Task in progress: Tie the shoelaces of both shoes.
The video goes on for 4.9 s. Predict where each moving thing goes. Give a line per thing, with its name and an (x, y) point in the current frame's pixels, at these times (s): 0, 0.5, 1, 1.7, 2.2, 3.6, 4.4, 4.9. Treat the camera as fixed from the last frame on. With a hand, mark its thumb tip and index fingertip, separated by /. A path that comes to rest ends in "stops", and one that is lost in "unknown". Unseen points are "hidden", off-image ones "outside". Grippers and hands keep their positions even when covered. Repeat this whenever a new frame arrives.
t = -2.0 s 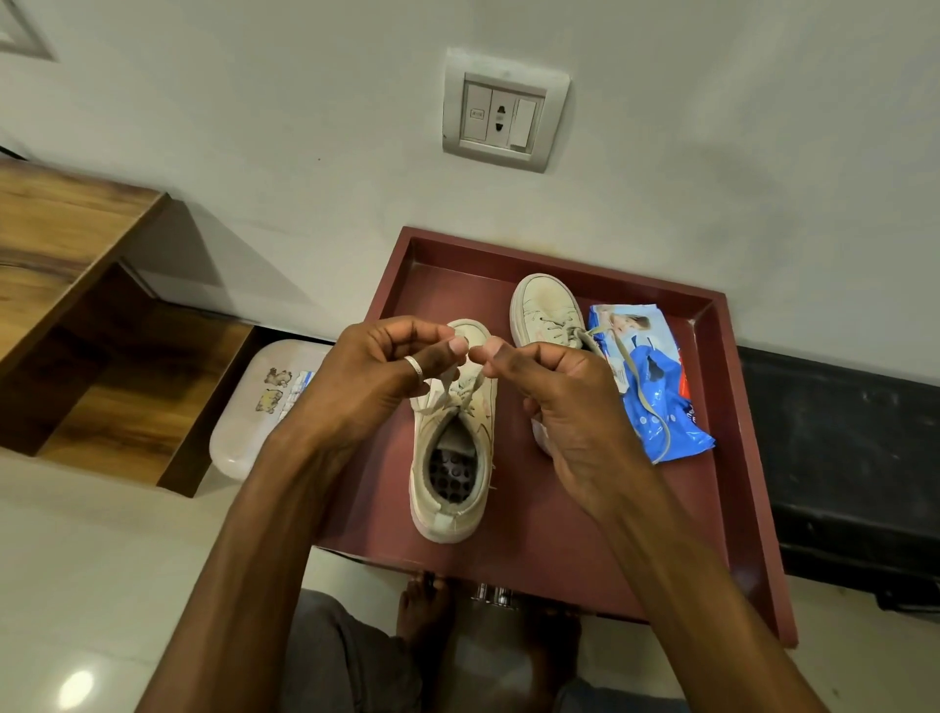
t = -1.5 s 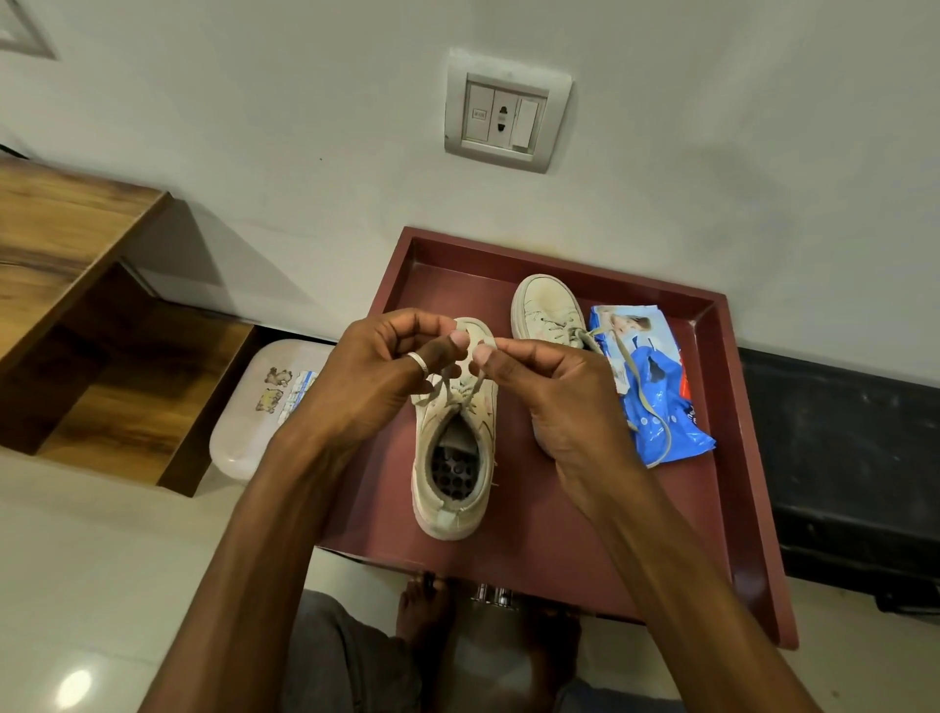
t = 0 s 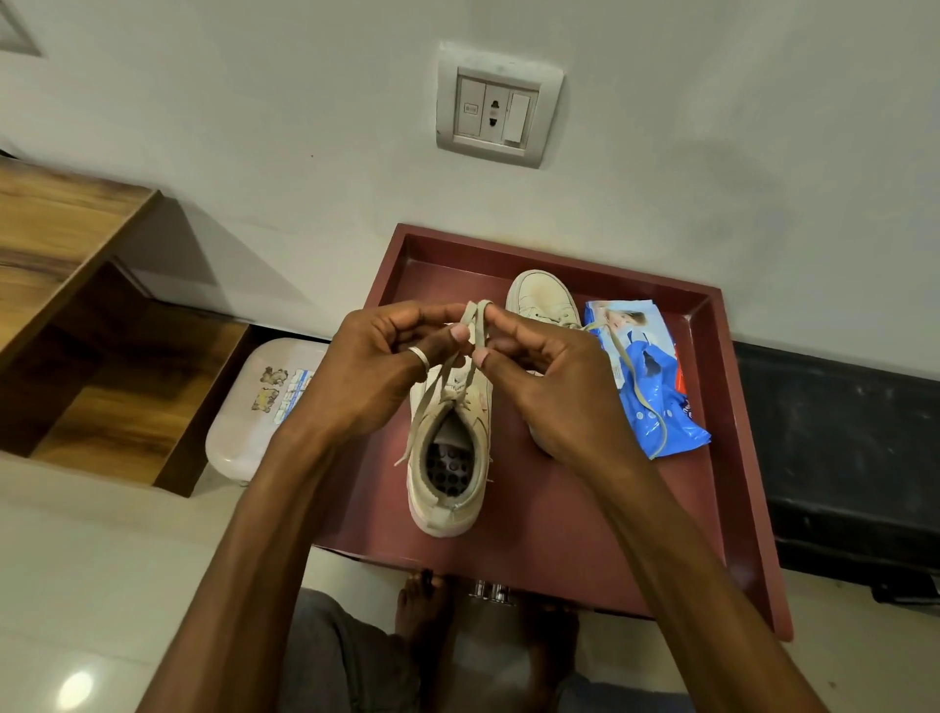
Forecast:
left hand: (459, 336)/(471, 310) (461, 346)/(460, 319) (467, 359)/(460, 314) (472, 361)/(469, 340) (473, 361)/(467, 342) (454, 343)/(451, 352) (366, 371)/(367, 375) (386, 350)/(403, 312)
right hand: (480, 350)/(487, 299) (483, 341)/(498, 312) (471, 345)/(465, 336) (480, 339)/(485, 331) (460, 382)/(454, 371) (472, 349)/(478, 354) (537, 395)/(539, 412) (512, 388)/(515, 333)

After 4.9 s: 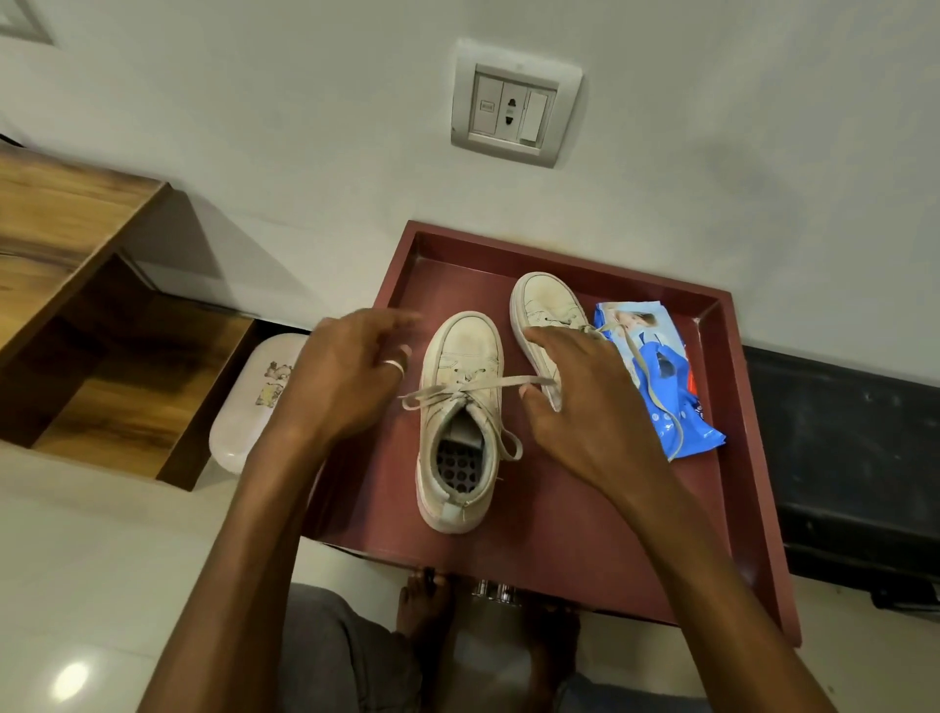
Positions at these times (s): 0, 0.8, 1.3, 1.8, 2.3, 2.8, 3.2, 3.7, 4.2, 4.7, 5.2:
white lace-up sneaker: (460, 422) (461, 421) (449, 397) (438, 371) (508, 443) stops
white lace-up sneaker: (554, 320) (554, 320) (554, 320) (554, 320) (571, 365) (554, 409) (546, 423) (553, 425) (568, 426) (590, 428) (615, 422)
left hand: (398, 348)/(415, 309) (456, 429)/(451, 387) (424, 408)/(414, 424) (428, 333)/(394, 342) (562, 352)/(546, 323) (550, 404)/(529, 378) (559, 395)/(531, 373) (570, 367)/(568, 367) (547, 298)/(559, 272) (570, 241)/(549, 215) (607, 241)/(614, 212)
right hand: (524, 388)/(528, 333) (494, 415)/(493, 419) (467, 409)/(480, 417) (478, 356)/(495, 386) (610, 355)/(613, 357) (570, 435)/(590, 425) (585, 389)/(593, 431) (601, 350)/(583, 355) (681, 305)/(653, 292) (704, 264)/(676, 241) (683, 259)/(655, 251)

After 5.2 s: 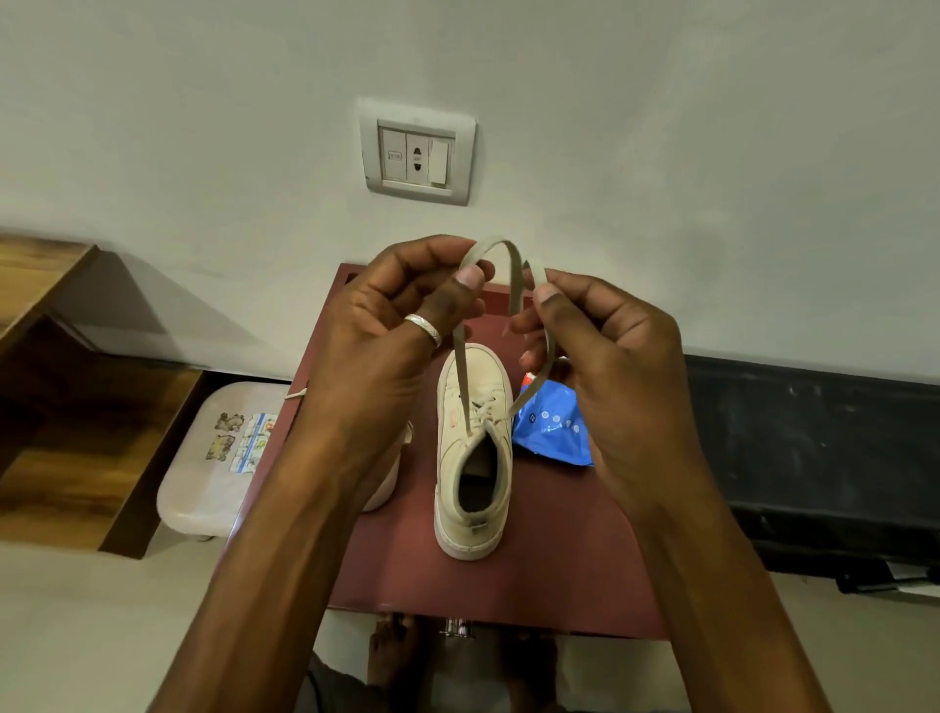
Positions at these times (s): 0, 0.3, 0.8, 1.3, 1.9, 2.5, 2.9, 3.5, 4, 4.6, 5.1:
left hand: (473, 281)/(473, 255) (461, 245)/(453, 206) (499, 273)/(521, 232) (500, 301)/(502, 246) (478, 301)/(491, 270) (426, 263)/(428, 232) (277, 340)/(287, 320) (428, 406)/(459, 358) (419, 400)/(425, 401) (447, 427)/(467, 398) (443, 434)/(456, 427)
right hand: (549, 290)/(527, 283) (546, 277)/(522, 275) (540, 245)/(519, 242) (544, 260)/(562, 232) (492, 350)/(477, 331) (607, 232)/(577, 257) (692, 314)/(667, 345) (544, 392)/(524, 357) (553, 394)/(537, 396) (507, 412)/(491, 392) (514, 419)/(500, 419)

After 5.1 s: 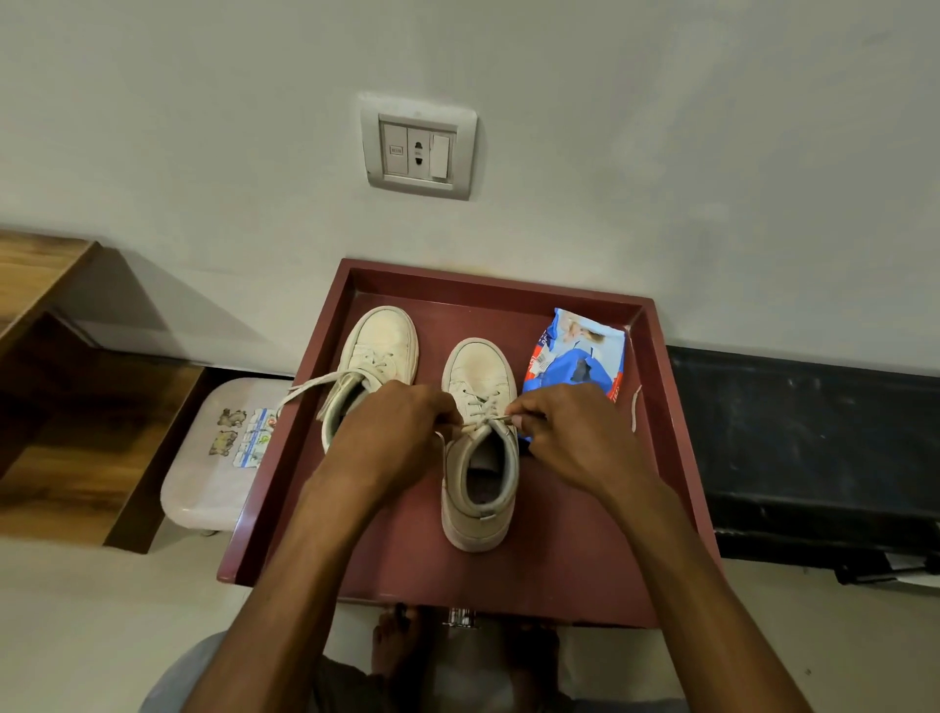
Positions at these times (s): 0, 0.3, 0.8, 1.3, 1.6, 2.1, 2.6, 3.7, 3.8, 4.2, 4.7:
left hand: (446, 426)/(459, 420) (457, 423)/(447, 427) (451, 400)/(437, 421) (483, 368)/(496, 353) (489, 348)/(487, 346) (493, 349)/(488, 330) (504, 363)/(494, 335) (497, 409)/(520, 396) (496, 410)/(514, 397) (483, 376)/(472, 377) (470, 371)/(482, 375)
right hand: (516, 411)/(503, 411) (515, 416)/(529, 435) (530, 353)/(512, 384) (518, 356)/(507, 356) (529, 359)/(520, 341) (527, 359)/(523, 339) (523, 352)/(522, 333) (521, 375)/(520, 369) (518, 370)/(521, 367) (505, 378)/(494, 375) (483, 405)/(482, 363)

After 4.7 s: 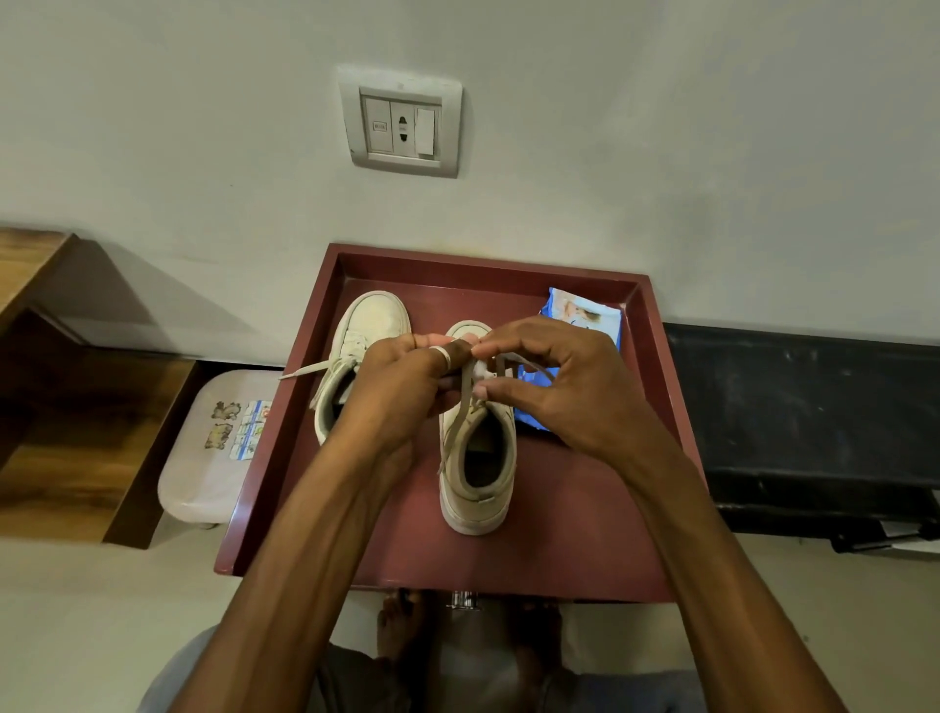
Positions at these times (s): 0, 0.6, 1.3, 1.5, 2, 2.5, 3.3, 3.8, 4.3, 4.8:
white lace-up sneaker: (352, 368) (352, 368) (352, 368) (352, 368) (352, 368) (352, 368) (352, 368) (352, 368) (352, 368) (362, 395)
left hand: (464, 352)/(475, 355) (390, 374)/(386, 369) (439, 389)/(473, 343) (446, 403)/(478, 361) (443, 406)/(455, 403) (438, 395)/(457, 362) (441, 402)/(450, 394) (439, 397)/(439, 397) (435, 407)/(451, 389) (365, 478)/(355, 422)
right hand: (478, 386)/(475, 344) (569, 395)/(576, 403) (511, 388)/(514, 369) (493, 406)/(498, 382) (514, 387)/(508, 386) (528, 375)/(517, 355) (532, 401)/(513, 387) (542, 401)/(531, 405) (526, 416)/(528, 364) (457, 519)/(492, 487)

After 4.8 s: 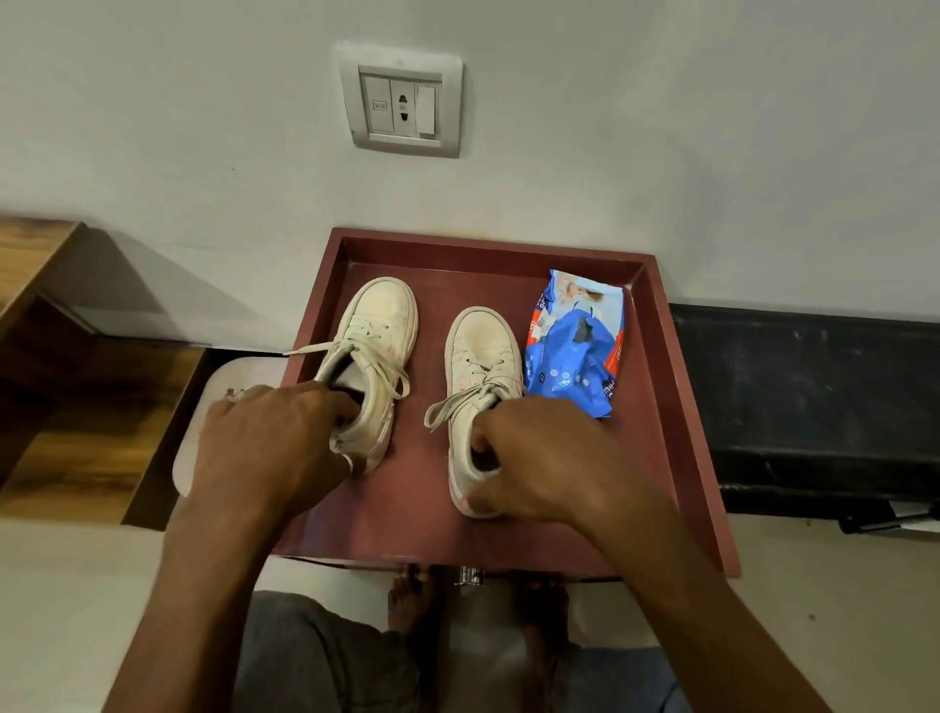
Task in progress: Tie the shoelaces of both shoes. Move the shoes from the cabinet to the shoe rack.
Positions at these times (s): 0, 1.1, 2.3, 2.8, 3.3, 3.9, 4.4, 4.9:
white lace-up sneaker: (366, 372) (376, 388) hidden hidden outside (850, 507) (780, 470) (789, 468)
white lace-up sneaker: (482, 409) (461, 396) hidden outside outside (880, 522) (799, 482) (813, 482)
left hand: (371, 458)/(361, 404) (387, 469)/(384, 455) unknown
right hand: (462, 496)/(496, 465) (441, 466)/(436, 451) unknown

